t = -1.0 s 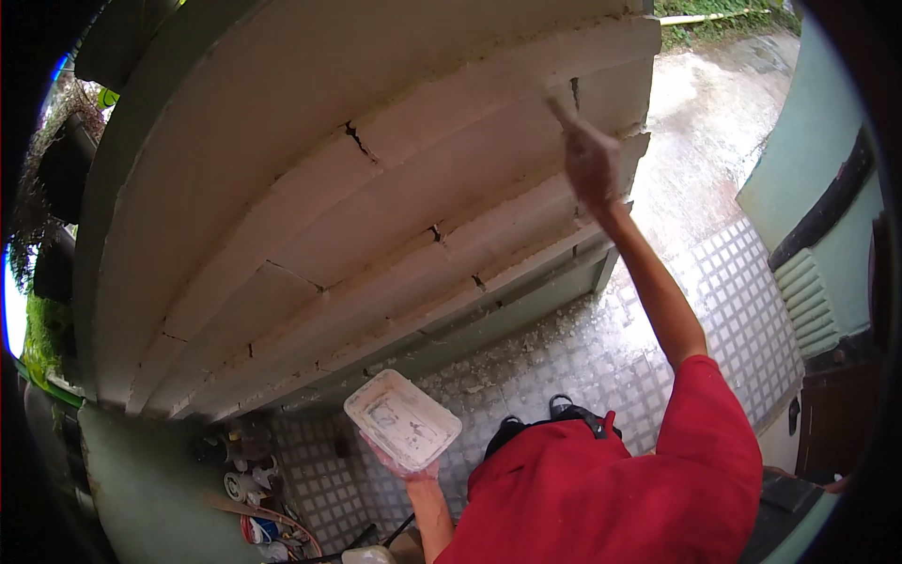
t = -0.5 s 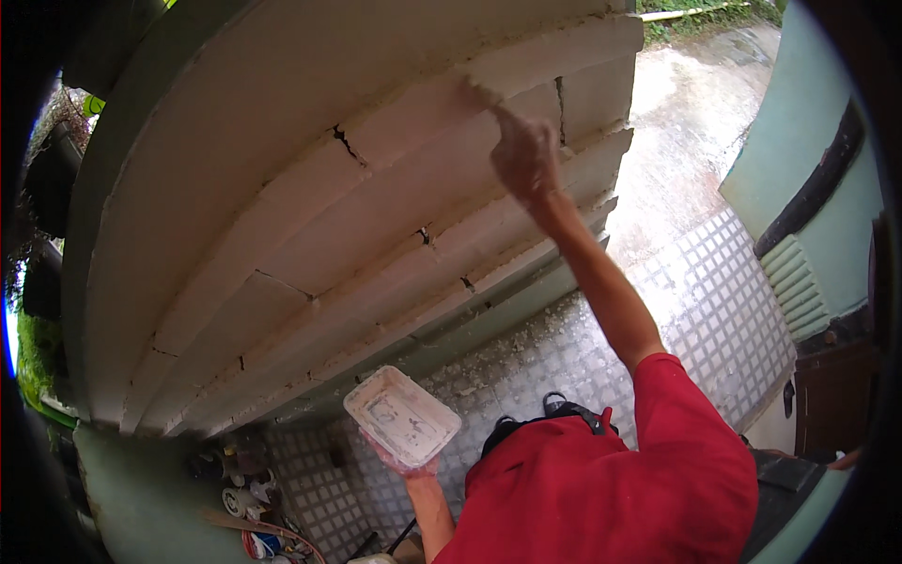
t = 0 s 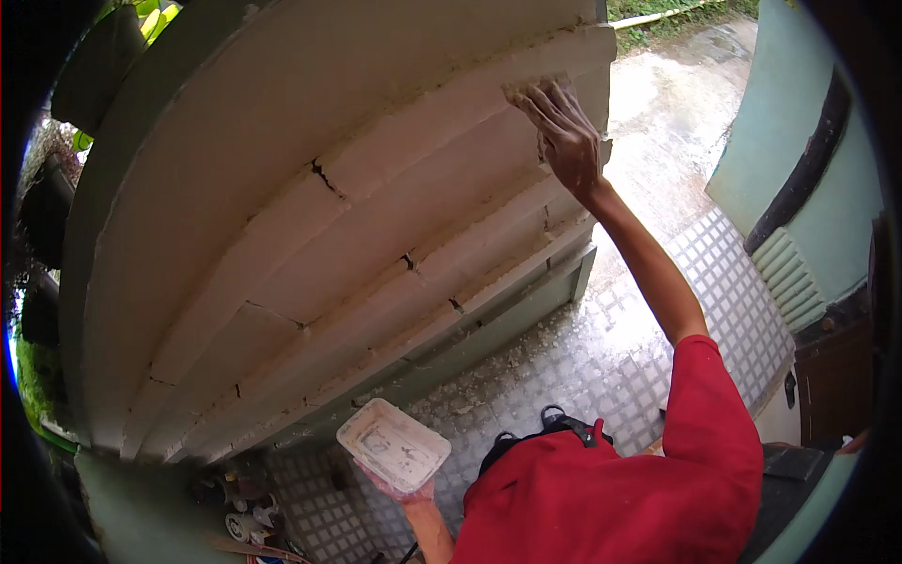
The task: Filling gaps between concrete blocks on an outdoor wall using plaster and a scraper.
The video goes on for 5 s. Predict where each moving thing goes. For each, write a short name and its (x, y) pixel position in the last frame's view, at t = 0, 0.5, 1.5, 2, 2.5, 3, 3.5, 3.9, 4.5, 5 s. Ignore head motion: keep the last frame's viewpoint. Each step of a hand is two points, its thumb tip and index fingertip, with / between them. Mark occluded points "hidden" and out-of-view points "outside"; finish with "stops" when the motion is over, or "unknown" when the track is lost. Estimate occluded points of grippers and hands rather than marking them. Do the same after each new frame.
white rectangular plastic plaster tub: (393, 446) (394, 446) (404, 439) (402, 439) (415, 433) (422, 428) (421, 430) (420, 424) (435, 410) (432, 409)
flat plaster scraper: (537, 93) (541, 109) (498, 95) (531, 107) (557, 93) (558, 97) (546, 75) (567, 64) (591, 109) (630, 111)
left hand: (363, 468)/(365, 432) (361, 466)/(364, 432) (363, 459)/(373, 422) (367, 457)/(376, 420) (372, 450)/(385, 410) (380, 447)/(391, 408) (380, 452)/(387, 413) (399, 442)/(388, 407) (386, 424)/(404, 386) (383, 432)/(398, 388)
right hand: (541, 127)/(514, 100) (540, 139)/(518, 115) (522, 124)/(504, 94) (540, 127)/(511, 100) (557, 120)/(536, 94) (560, 116)/(544, 88) (561, 98)/(550, 72) (581, 86)/(563, 61) (603, 129)/(595, 110) (640, 124)/(639, 98)

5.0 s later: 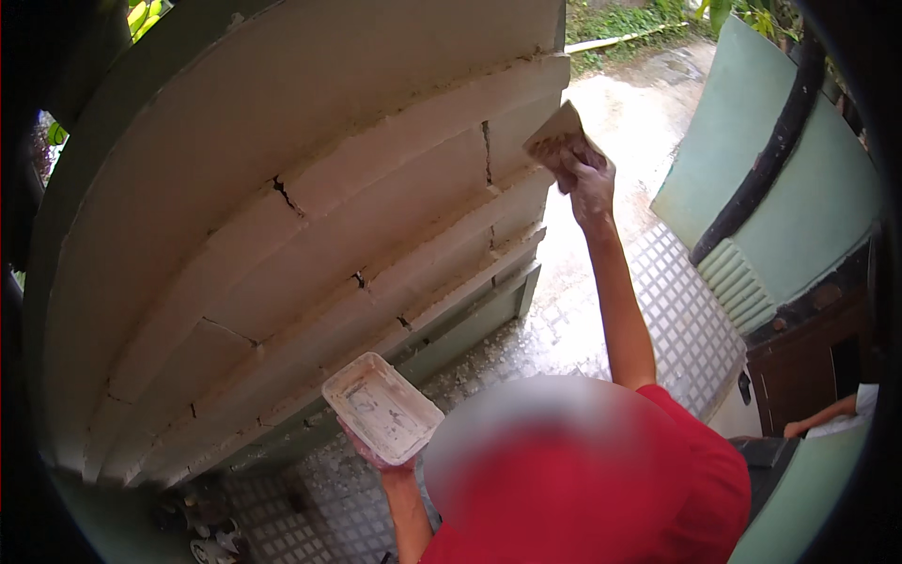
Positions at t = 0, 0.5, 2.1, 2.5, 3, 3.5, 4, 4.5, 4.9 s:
white rectangular plastic plaster tub: (383, 409) (446, 396) (441, 398) (442, 400) (461, 385) (461, 385) (456, 396) (450, 394) (448, 399)
flat plaster scraper: (560, 138) (535, 91) (497, 103) (485, 101) (559, 67) (559, 96) (564, 77) (555, 95) (489, 122)
left hand: (339, 431)/(351, 391) (406, 422)/(410, 383) (416, 425)/(405, 388) (420, 427)/(406, 393) (423, 411)/(428, 370) (424, 409)/(426, 367) (420, 422)/(421, 382) (437, 413)/(409, 384) (416, 427)/(410, 386)
right hand: (568, 149)/(568, 127) (526, 120)/(516, 92) (523, 121)/(508, 98) (496, 130)/(477, 96) (553, 99)/(545, 72) (568, 119)/(561, 89) (571, 95)/(558, 72) (566, 113)/(552, 82) (505, 147)/(488, 125)

